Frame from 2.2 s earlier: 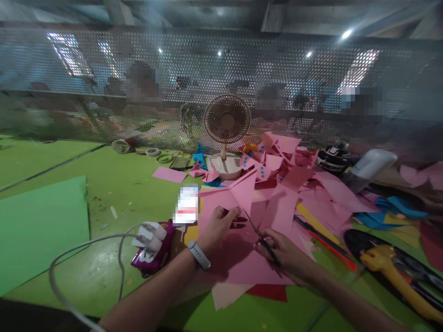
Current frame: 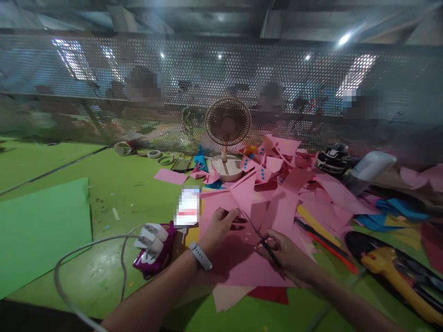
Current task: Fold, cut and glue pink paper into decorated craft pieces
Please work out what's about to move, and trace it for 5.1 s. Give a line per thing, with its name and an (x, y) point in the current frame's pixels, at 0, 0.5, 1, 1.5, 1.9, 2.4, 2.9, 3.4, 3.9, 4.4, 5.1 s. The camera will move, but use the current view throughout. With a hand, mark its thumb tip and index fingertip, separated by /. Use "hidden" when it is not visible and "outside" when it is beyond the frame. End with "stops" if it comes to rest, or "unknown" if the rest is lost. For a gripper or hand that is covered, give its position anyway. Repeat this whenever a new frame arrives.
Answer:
left hand: (241, 209)/(240, 216) (234, 204)/(233, 212) (234, 205)/(228, 211) (234, 204)/(228, 212) (235, 205)/(229, 212) (235, 205)/(229, 212) (238, 207)/(234, 218) (239, 208)/(234, 216) (240, 209)/(234, 220) (242, 211)/(237, 223) (246, 213)/(238, 226)

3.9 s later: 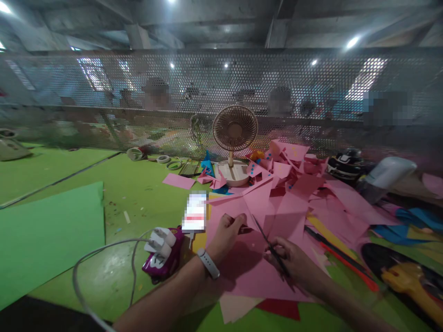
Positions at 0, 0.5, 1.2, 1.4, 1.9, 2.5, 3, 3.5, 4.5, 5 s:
folded pink paper sheet: (251, 205) (252, 205) (253, 206) (254, 206) (257, 207) (258, 207) (260, 208) (264, 208) (261, 210) (259, 214)
left hand: (248, 215)/(242, 226) (250, 217)/(245, 229) (253, 219)/(246, 233) (254, 219)/(248, 233) (255, 218)/(251, 232) (257, 221)/(256, 235) (260, 223)/(256, 238) (262, 226)/(261, 240) (253, 219)/(247, 235) (252, 219)/(247, 236)
right hand: (265, 257)/(268, 256) (265, 255)/(269, 257) (267, 253)/(268, 253) (267, 252)/(269, 251) (268, 253)/(270, 251) (269, 250)/(270, 249) (269, 249)/(273, 250) (271, 248)/(274, 249) (269, 248)/(275, 250) (267, 248)/(274, 251)

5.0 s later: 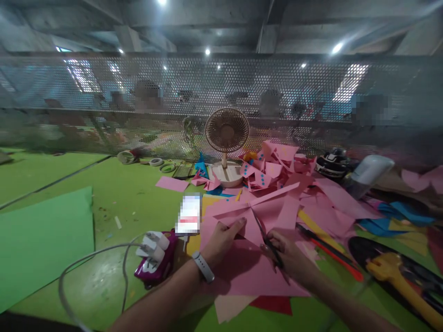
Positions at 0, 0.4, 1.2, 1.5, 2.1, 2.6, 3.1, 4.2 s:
black-handled scissors: (266, 240) (264, 242) (291, 226) (292, 230) stops
folded pink paper sheet: (252, 214) (245, 211) (247, 214) (248, 215) (253, 229) (246, 243) (251, 242) (247, 236)
right hand: (260, 247)/(267, 250) (260, 252)/(263, 249) (293, 230)/(299, 230) (298, 236)/(299, 234) (280, 241)/(269, 234) (269, 249)/(262, 246) (268, 248)/(263, 250) (262, 239)/(260, 243)

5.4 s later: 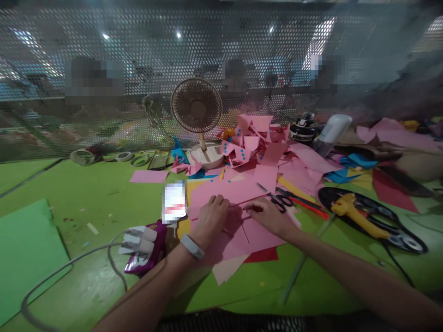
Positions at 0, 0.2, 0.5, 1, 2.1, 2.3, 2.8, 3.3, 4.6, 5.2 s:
left hand: (229, 211)/(228, 212) (231, 216)/(234, 213) (234, 224)/(235, 212) (235, 224)/(237, 211) (243, 235)/(244, 211) unknown
right hand: (250, 210)/(244, 209) (249, 210)/(243, 209) (249, 209)/(243, 208) (249, 209)/(242, 208) (250, 209)/(243, 207) (250, 208)/(243, 207) (249, 209)/(243, 207) (249, 208)/(244, 207) (246, 218)/(253, 219) (259, 217)/(266, 216)

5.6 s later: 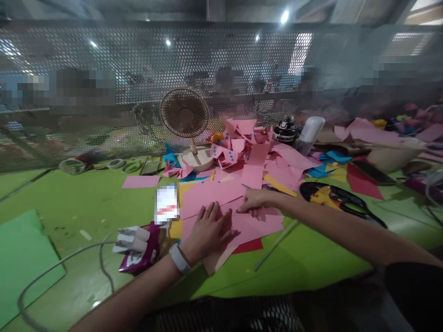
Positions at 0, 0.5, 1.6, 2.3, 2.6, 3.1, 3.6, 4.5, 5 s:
folded pink paper sheet: (228, 208) (230, 209) (226, 212) (221, 214) (220, 213) (220, 210) stops
left hand: (236, 235)/(232, 210) (240, 211)/(225, 223) (215, 220)/(218, 206) (213, 220)/(217, 206) (216, 221)/(217, 206) (215, 219)/(218, 206) (217, 221)/(217, 204) (218, 220)/(218, 205) (214, 217)/(219, 205)
right hand: (237, 214)/(248, 213) (236, 215)/(247, 214) (235, 221)/(247, 218) (225, 221)/(223, 223) (223, 214)/(228, 218) (224, 208)/(228, 214) (223, 214)/(228, 216) (223, 221)/(219, 213) (224, 226)/(219, 218)

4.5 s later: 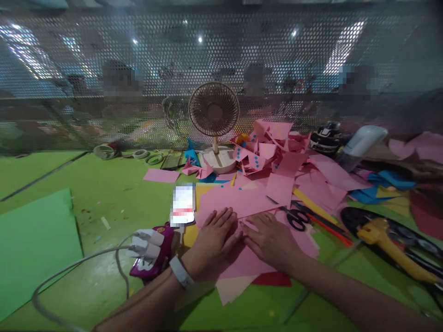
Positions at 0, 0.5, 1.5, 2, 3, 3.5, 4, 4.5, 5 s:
left hand: (239, 234)/(240, 215) (235, 230)/(241, 216) (248, 263)/(247, 232) (249, 265)/(247, 229) (249, 266)/(246, 231) (251, 267)/(245, 231) (241, 273)/(237, 235) (240, 276)/(237, 236) (240, 279)/(237, 237)
right hand: (246, 237)/(241, 226) (246, 244)/(241, 233) (261, 234)/(254, 227) (260, 235)/(253, 226) (261, 234)/(253, 226) (253, 242)/(247, 226) (254, 244)/(248, 229) (237, 239)/(252, 241) (254, 227)/(267, 232)

